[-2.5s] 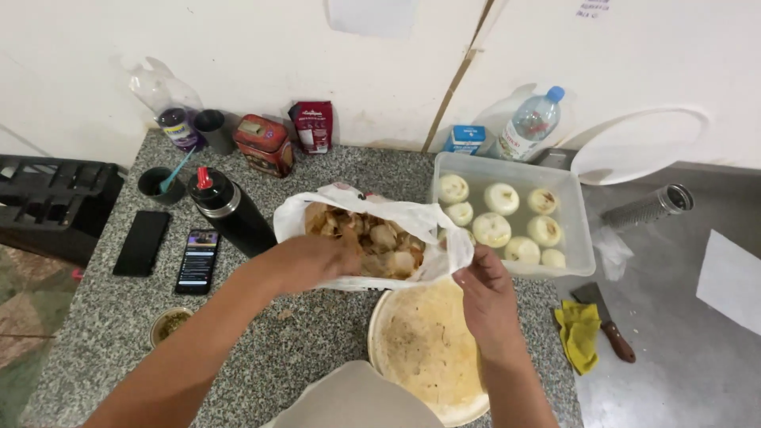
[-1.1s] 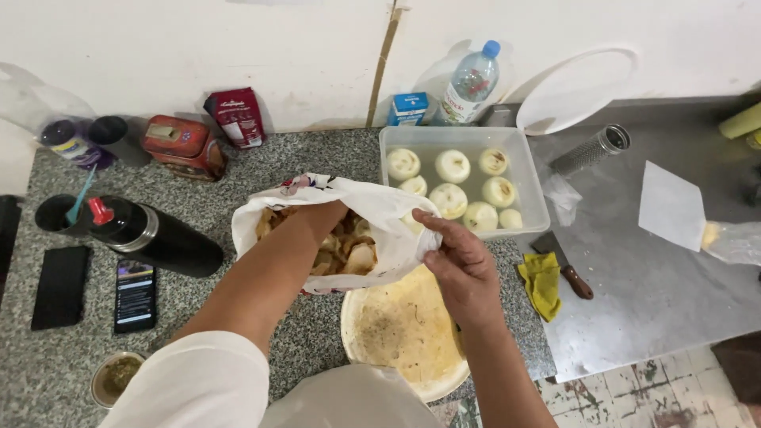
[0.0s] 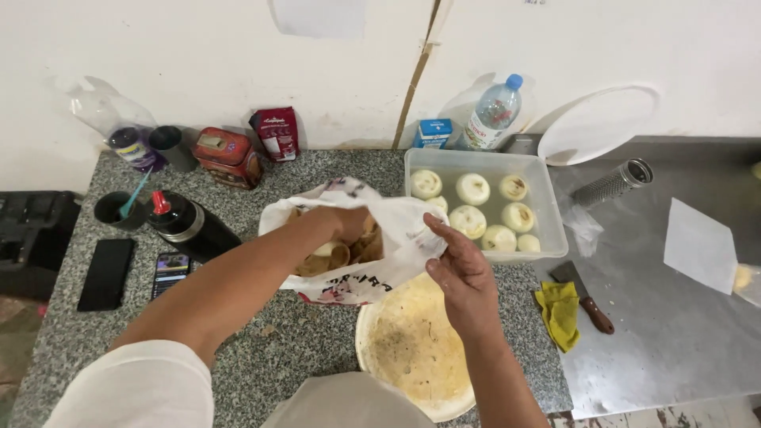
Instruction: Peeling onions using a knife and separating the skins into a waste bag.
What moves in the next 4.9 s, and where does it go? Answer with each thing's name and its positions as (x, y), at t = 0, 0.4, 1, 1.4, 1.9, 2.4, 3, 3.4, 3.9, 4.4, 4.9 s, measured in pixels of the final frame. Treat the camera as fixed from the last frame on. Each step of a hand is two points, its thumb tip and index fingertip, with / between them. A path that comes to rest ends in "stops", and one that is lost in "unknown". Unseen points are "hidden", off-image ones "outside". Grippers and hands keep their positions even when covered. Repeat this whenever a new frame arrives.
white plastic bag of onion skins: (351, 241) (351, 237) (356, 244) (360, 247) (361, 250) (361, 249) (368, 249) (359, 249) stops
brown-skinned onion: hidden hidden hidden hidden hidden (381, 231) (342, 238) (344, 241) (364, 257) (370, 258) (331, 253)
left hand: (366, 220)/(363, 205) (348, 221)/(348, 208) (373, 228)/(370, 221) (381, 210)/(381, 208) (383, 223)/(375, 213) (371, 257)/(373, 221) (349, 249)/(336, 212) (365, 257)/(336, 226) (336, 238)/(333, 233) (345, 252)/(353, 230) (323, 258)/(325, 233)
right hand: (428, 264)/(437, 226) (429, 265)/(437, 224) (417, 291)/(431, 239) (426, 303)/(438, 250) (433, 310)/(439, 262) (439, 279)/(452, 234) (470, 282)/(477, 251) (343, 279)/(372, 238) (346, 275)/(381, 240) (361, 279)/(392, 248) (339, 285)/(375, 240)

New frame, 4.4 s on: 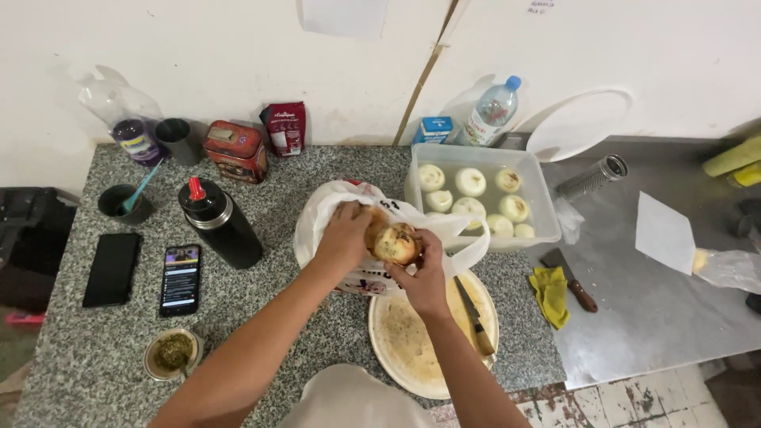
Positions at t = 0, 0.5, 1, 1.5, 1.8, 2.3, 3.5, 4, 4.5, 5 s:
brown-skinned onion: (396, 244) (363, 238) (327, 300) (398, 344) (424, 336) (422, 338) (422, 337) (422, 338) (410, 347) (411, 342)
pointed kitchen knife: (474, 317) (474, 317) (474, 317) (472, 317) (472, 317) (453, 348) (439, 341) (437, 352) (432, 349) (452, 341)
cut onion end: hidden hidden hidden hidden hidden hidden hidden hidden (430, 328) (449, 318)
left hand: (369, 239)/(376, 219) (364, 241)/(355, 220) (332, 318)/(330, 273) (401, 362)/(399, 317) (420, 355)/(422, 314) (425, 359)/(406, 317) (421, 360)/(407, 314) (421, 359)/(406, 313) (421, 372)/(394, 323) (415, 370)/(396, 319)
right hand: (388, 264)/(416, 234) (377, 266)/(407, 224) (474, 385)/(485, 365) (472, 355)/(488, 335) (484, 347)/(485, 326) (469, 384)/(463, 352) (456, 372)/(445, 348) (451, 376)/(441, 354) (452, 384)/(447, 362) (469, 380)/(461, 355)

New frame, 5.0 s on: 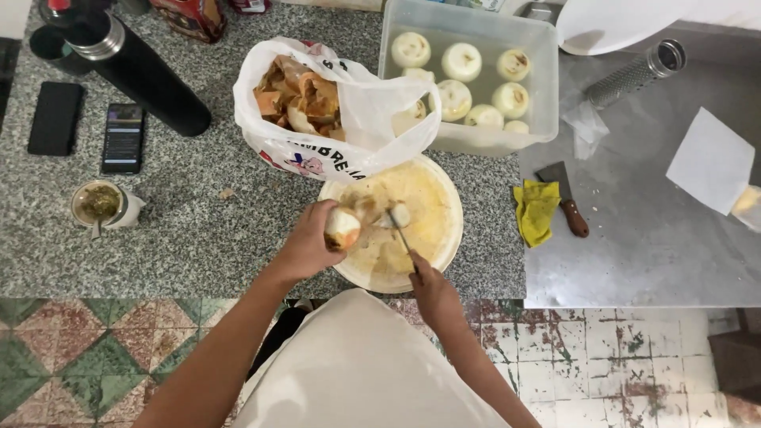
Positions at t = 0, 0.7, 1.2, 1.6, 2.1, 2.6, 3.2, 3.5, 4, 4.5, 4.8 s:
brown-skinned onion: (341, 228) (353, 236) (359, 233) (359, 234) (357, 229) (346, 230) (301, 225) (286, 223) stops
pointed kitchen knife: (403, 240) (374, 249) (375, 233) (370, 230) (373, 236) (387, 259) (402, 250) (448, 258) (455, 274) (450, 260) (446, 272)
cut onion end: (400, 214) (421, 209) (421, 209) (421, 209) (421, 209) (421, 209) (421, 209) (421, 209) (379, 160) (324, 94) hidden
left hand: (346, 258)/(336, 206) (367, 260)/(345, 212) (374, 259)/(345, 211) (371, 257)/(344, 209) (370, 255)/(344, 208) (366, 263)/(336, 213) (314, 259)/(297, 206) (364, 227)/(420, 216) (387, 244)/(379, 246) (310, 126)/(331, 96) (337, 184)/(344, 186)
right hand: (410, 279)/(409, 255) (389, 290)/(388, 260) (388, 278)/(385, 244) (384, 269)/(381, 242) (385, 272)/(382, 247) (396, 288)/(395, 266) (415, 289)/(413, 264) (449, 298)/(453, 275) (456, 313)/(462, 289) (454, 302)/(459, 278) (451, 312)/(455, 286)

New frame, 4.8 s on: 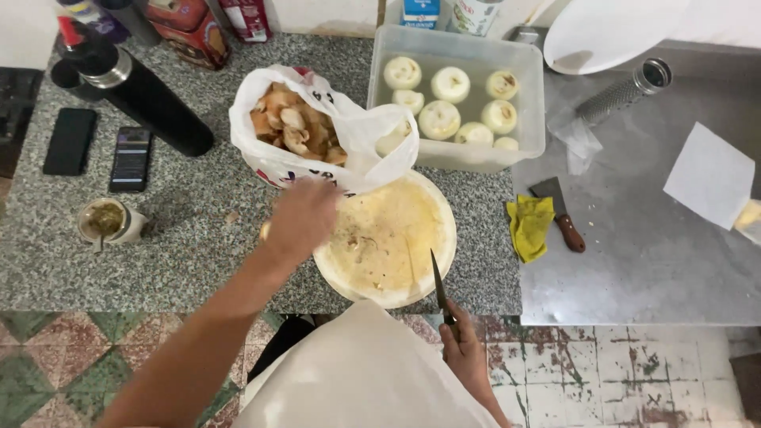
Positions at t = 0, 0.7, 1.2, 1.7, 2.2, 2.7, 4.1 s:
brown-skinned onion: (266, 233) (266, 233) (266, 233) (274, 237) (270, 241) (211, 219) (164, 184)
pointed kitchen knife: (439, 287) (434, 286) (417, 276) (422, 282) (335, 236) (230, 212) (192, 195)
left hand: (329, 198)/(336, 200) (316, 285)/(326, 281) (277, 149)/(289, 136) (276, 255)/(264, 204) (286, 257)/(278, 218) (235, 244)/(235, 196) (174, 174)/(198, 173)
right hand: (443, 327)/(449, 301) (441, 329)/(446, 302) (427, 318)/(431, 291) (431, 322)/(434, 301) (356, 266)/(353, 254) (255, 232)/(250, 210) (213, 241)/(207, 199)

